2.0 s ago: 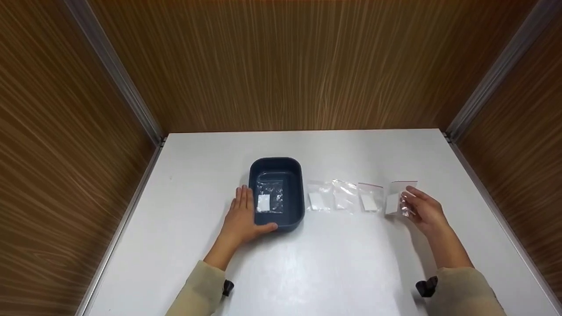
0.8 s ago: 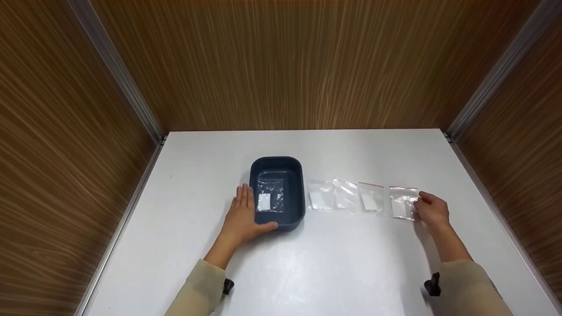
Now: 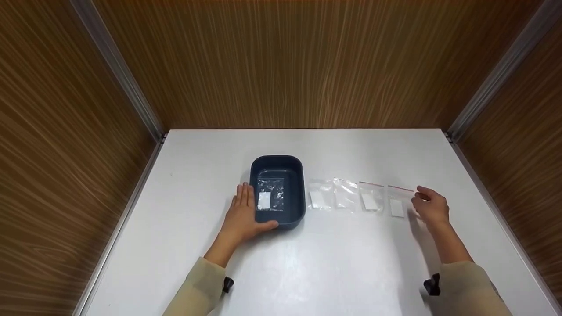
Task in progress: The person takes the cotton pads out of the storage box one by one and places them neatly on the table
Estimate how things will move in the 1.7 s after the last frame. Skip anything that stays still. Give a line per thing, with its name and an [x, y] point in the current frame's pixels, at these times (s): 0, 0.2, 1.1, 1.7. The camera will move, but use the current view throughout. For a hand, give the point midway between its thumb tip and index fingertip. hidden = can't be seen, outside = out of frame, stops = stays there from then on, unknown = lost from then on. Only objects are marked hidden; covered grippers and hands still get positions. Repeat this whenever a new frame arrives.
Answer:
right hand: [420, 190] [416, 187] [380, 173] [345, 168]

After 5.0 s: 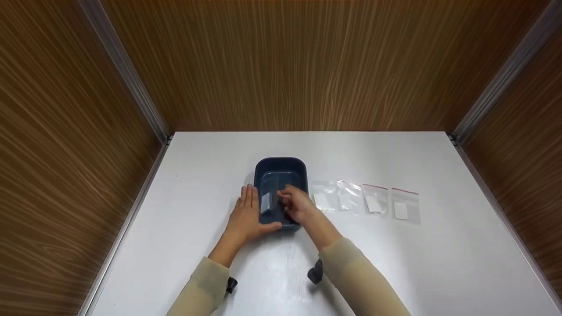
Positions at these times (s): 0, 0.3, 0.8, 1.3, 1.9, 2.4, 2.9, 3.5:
clear zip bag with cotton pad: [271, 196] [272, 195] [271, 196] [275, 192] [280, 187] [293, 184] [308, 183] [325, 186]
right hand: [286, 187] [283, 188] [280, 191] [282, 186] [289, 182] [301, 178] [317, 178] [335, 179]

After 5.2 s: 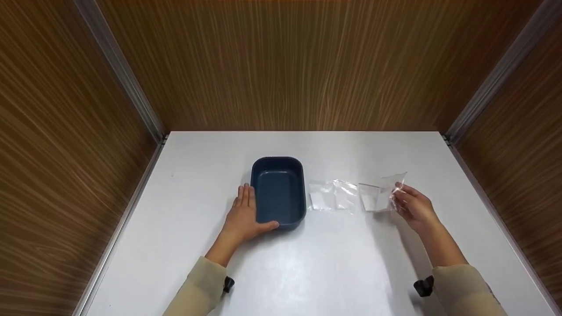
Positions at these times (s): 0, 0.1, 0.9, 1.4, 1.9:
clear zip bag with cotton pad: [391, 193] [394, 193] [419, 202] [424, 205] hidden
right hand: [399, 186] [403, 187] [428, 194] [436, 200] unknown

